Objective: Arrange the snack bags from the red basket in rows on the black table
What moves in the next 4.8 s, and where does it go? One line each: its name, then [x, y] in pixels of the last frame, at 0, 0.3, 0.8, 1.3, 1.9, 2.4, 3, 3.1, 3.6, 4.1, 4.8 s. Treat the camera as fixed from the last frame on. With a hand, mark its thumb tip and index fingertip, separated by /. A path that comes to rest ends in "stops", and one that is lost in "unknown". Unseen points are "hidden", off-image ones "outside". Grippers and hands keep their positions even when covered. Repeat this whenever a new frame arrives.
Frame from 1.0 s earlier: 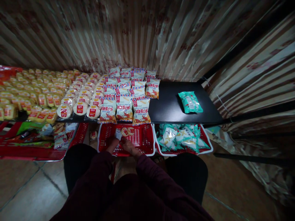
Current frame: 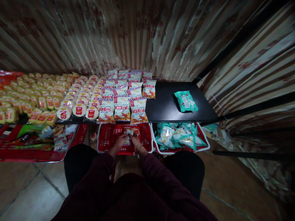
white and orange snack bag with striped edges: [128, 136] [130, 136] [135, 138] [137, 139] [141, 140] [146, 145] [155, 143] [155, 142] [157, 135] [163, 134] [166, 135]
left hand: [127, 137]/[128, 136] [127, 139]/[130, 135] [129, 141]/[132, 138] [128, 136]/[130, 132] [132, 137]/[132, 136] [141, 147]/[137, 145] [150, 148]/[148, 140] [150, 147]/[148, 139] [153, 142]/[150, 134] [157, 143]/[154, 129] [166, 142]/[163, 134]
right hand: [129, 133]/[129, 132] [132, 135]/[134, 132] [139, 136]/[139, 135] unknown

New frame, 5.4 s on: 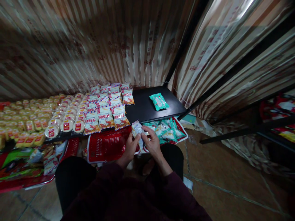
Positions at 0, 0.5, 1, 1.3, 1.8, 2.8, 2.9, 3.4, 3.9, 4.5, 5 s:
white and orange snack bag with striped edges: [137, 131] [135, 133] [136, 134] [137, 134] [139, 131] [142, 126] [143, 124] [139, 113] [135, 103] [132, 102] [132, 101]
left hand: [140, 134]/[138, 131] [133, 132]/[136, 129] [134, 132]/[135, 128] [134, 132]/[136, 128] [135, 132]/[136, 126] [141, 136]/[140, 125] [141, 135]/[140, 124] [139, 123]/[138, 113] [137, 114]/[135, 104] [136, 113]/[135, 104] [135, 111]/[134, 104]
right hand: [143, 134]/[141, 128] [140, 136]/[141, 128] [141, 139]/[140, 130] [142, 138]/[140, 131] [140, 140]/[144, 128] [147, 132]/[148, 125] [147, 130]/[148, 124] [144, 116]/[144, 112] [140, 107]/[139, 104] [137, 104]/[136, 103] [137, 103]/[136, 103]

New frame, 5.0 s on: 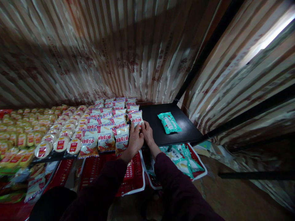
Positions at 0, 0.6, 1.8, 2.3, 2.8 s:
left hand: [141, 134]/[139, 124] [141, 131]/[138, 124] [143, 161]/[144, 148] [119, 172]/[123, 166] [86, 165]/[91, 163]
right hand: [143, 123]/[141, 122] [140, 123]/[141, 120] [143, 149]/[141, 144] [122, 165]/[121, 161] [89, 163]/[87, 164]

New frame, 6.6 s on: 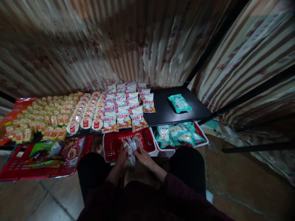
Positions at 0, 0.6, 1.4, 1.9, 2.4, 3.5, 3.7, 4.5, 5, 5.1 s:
white and orange snack bag with striped edges: [131, 150] [134, 153] [133, 149] [135, 147] [142, 146] [148, 146] [150, 147] [153, 146] [155, 141] [155, 141]
left hand: [129, 146]/[128, 142] [132, 149]/[131, 143] [132, 146]/[133, 144] [133, 142]/[137, 144] [136, 143]/[133, 141] [142, 153]/[141, 148] [140, 147]/[140, 143] [148, 150]/[147, 144] [151, 145]/[149, 140] [151, 145]/[149, 141]
right hand: [134, 149]/[137, 144] [135, 151]/[133, 149] [136, 149]/[135, 144] [133, 159]/[136, 142] [147, 144]/[142, 145] [154, 139]/[153, 140] [153, 139]/[152, 140] [161, 131]/[157, 136] [162, 137]/[160, 141] [161, 137]/[159, 139]

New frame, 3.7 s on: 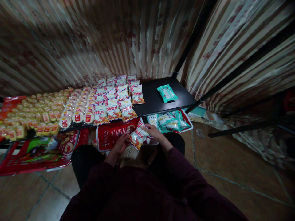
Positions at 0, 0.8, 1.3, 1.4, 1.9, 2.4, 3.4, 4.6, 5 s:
white and orange snack bag with striped edges: [139, 135] [141, 133] [142, 129] [142, 129] [143, 129] [143, 122] [142, 122] [150, 114] [151, 114]
left hand: [129, 135]/[130, 132] [136, 137]/[136, 133] [138, 132]/[137, 128] [138, 132]/[137, 129] [139, 132]/[138, 127] [139, 126]/[138, 123] [140, 119]/[138, 119] [148, 122]/[147, 115] [150, 121]/[147, 114]
right hand: [141, 128]/[141, 129] [148, 120]/[145, 125] [148, 125]/[148, 128] [147, 124]/[147, 127] [149, 121]/[145, 123] [148, 126]/[146, 120] [148, 126]/[145, 120] [152, 122]/[154, 115] [153, 121]/[155, 114]

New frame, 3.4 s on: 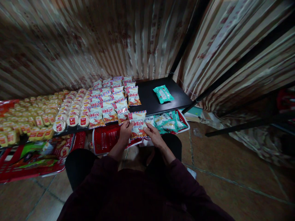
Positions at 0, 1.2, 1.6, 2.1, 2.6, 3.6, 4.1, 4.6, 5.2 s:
white and orange snack bag with striped edges: [138, 124] [146, 116] [146, 115] [148, 117] [142, 117] [141, 119] [144, 118] [148, 117] [148, 109]
left hand: [135, 122]/[134, 121] [144, 124]/[142, 117] [145, 123]/[142, 116] [147, 120]/[145, 116] [144, 119]/[143, 117] [141, 120]/[141, 118] [141, 120]/[142, 117] [143, 120]/[144, 115] [149, 123]/[149, 115]
right hand: [144, 128]/[141, 122] [148, 123]/[150, 116] [148, 123]/[151, 115] [147, 125]/[152, 115] [147, 128]/[147, 118] [150, 125]/[149, 118] [145, 127]/[149, 117] [147, 125]/[152, 116] [152, 114]/[151, 109]

